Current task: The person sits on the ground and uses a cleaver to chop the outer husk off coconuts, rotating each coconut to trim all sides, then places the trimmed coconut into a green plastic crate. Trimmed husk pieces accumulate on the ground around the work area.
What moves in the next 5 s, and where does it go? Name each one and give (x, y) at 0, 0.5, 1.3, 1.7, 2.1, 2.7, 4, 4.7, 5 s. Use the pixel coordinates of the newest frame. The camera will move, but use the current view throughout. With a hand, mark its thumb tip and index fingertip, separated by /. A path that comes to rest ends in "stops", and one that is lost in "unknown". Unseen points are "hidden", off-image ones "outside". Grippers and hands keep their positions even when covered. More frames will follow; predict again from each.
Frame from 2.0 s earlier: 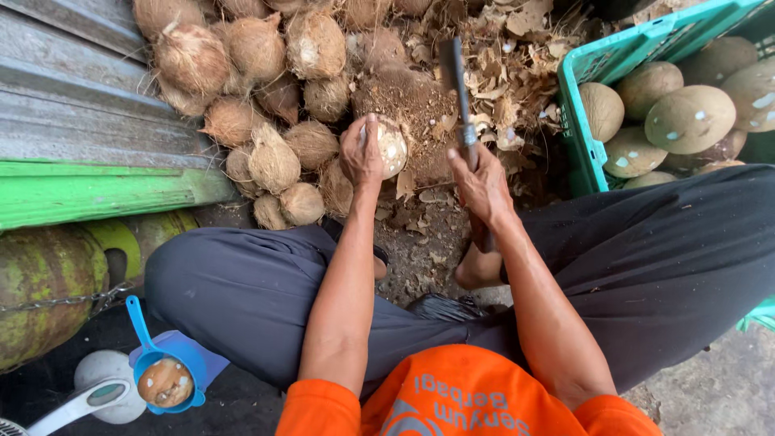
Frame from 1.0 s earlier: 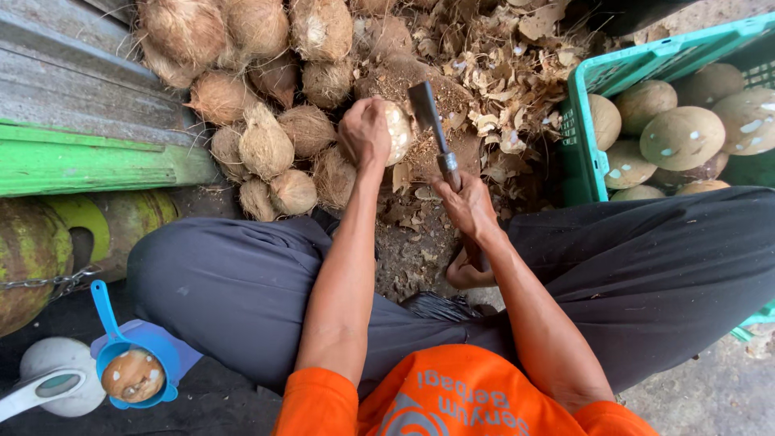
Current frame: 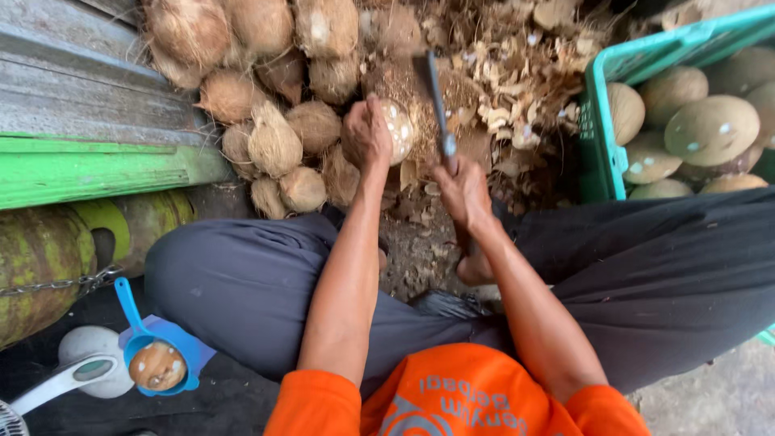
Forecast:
wooden-handled metal cleaver: (446, 139) (457, 131) (429, 166) (441, 158) (447, 157) (458, 148) (438, 162) (444, 158) (488, 129)
left hand: (370, 97)/(381, 114) (367, 102)/(375, 122) (399, 109)/(365, 99) (391, 106)/(371, 113) (393, 115)/(374, 110) (393, 114)/(374, 105) (383, 96)/(370, 112) (408, 108)/(354, 103) (388, 127)/(361, 88)
right hand: (435, 164)/(450, 182) (437, 166)/(446, 185) (414, 186)/(426, 201) (433, 177)/(442, 194) (437, 188)/(446, 199) (441, 179)/(448, 194) (430, 185)/(437, 196) (436, 184)/(445, 195) (469, 155)/(472, 166)

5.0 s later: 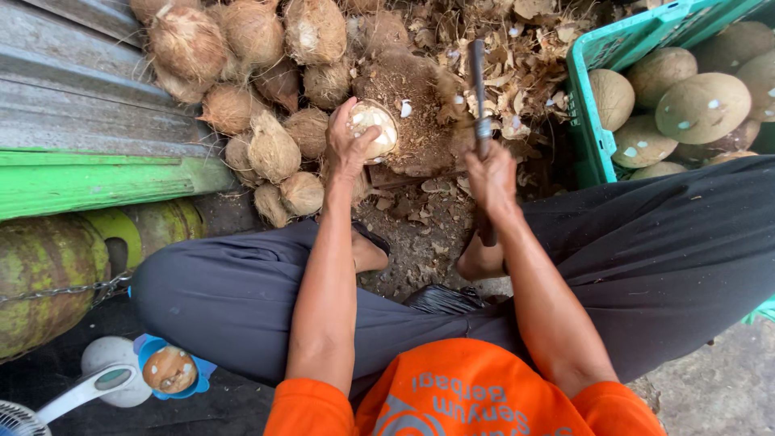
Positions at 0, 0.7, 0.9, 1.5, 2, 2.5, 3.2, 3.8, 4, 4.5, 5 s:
partly shelled pale coconut: (368, 131) (387, 135) (391, 129) (393, 130) (394, 133) (397, 130) (392, 134) (381, 135) (380, 136) (391, 135) (390, 138)
wooden-handled metal cleaver: (482, 125) (439, 153) (427, 160) (429, 156) (435, 155) (449, 143) (460, 140) (457, 139) (446, 143) (442, 148) (436, 161)
left hand: (384, 128)/(356, 93) (373, 100)/(366, 117) (368, 104)/(370, 119) (383, 102)/(373, 117) (378, 105)/(373, 120) (389, 98)/(380, 103) (385, 107)/(375, 110) (392, 123)/(372, 106) (378, 107)/(363, 110) (378, 109)/(382, 121) (381, 110)/(382, 115)
right hand: (465, 151)/(469, 162) (436, 174)/(449, 183) (435, 183)/(447, 185) (440, 177)/(447, 184) (444, 173)/(455, 178) (443, 169)/(457, 186) (448, 168)/(459, 184) (446, 166)/(452, 181) (435, 171)/(444, 186) (433, 176)/(441, 189) (435, 181)/(441, 191)

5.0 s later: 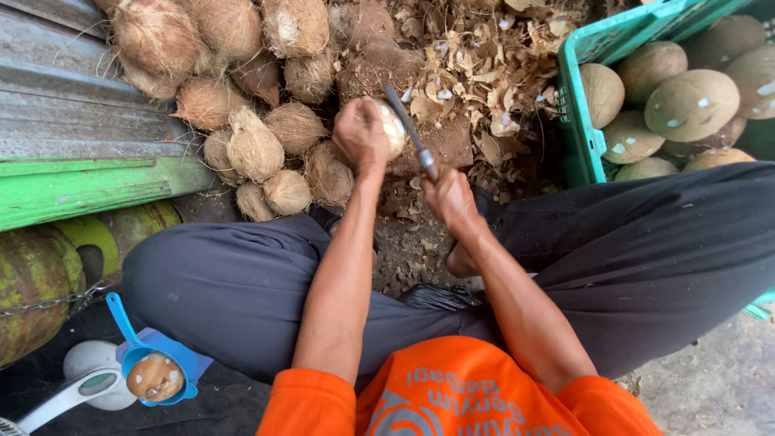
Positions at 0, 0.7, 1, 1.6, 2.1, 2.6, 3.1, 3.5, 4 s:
wooden-handled metal cleaver: (424, 155) (436, 131) (417, 154) (419, 146) (432, 154) (434, 152) (420, 150) (436, 143) (433, 135)
left hand: (367, 102)/(368, 107) (350, 102)/(360, 112) (351, 101)/(355, 107) (353, 99)/(354, 105) (357, 97)/(364, 113) (359, 95)/(361, 107) (349, 92)/(347, 106) (363, 99)/(357, 103) (364, 102)/(356, 103)
right hand: (424, 176)/(429, 186) (422, 166)/(429, 180) (410, 176)/(425, 192) (406, 173)/(409, 182) (426, 178)/(431, 190) (424, 171)/(443, 185) (415, 171)/(420, 184) (413, 164)/(425, 184) (417, 163)/(425, 177)

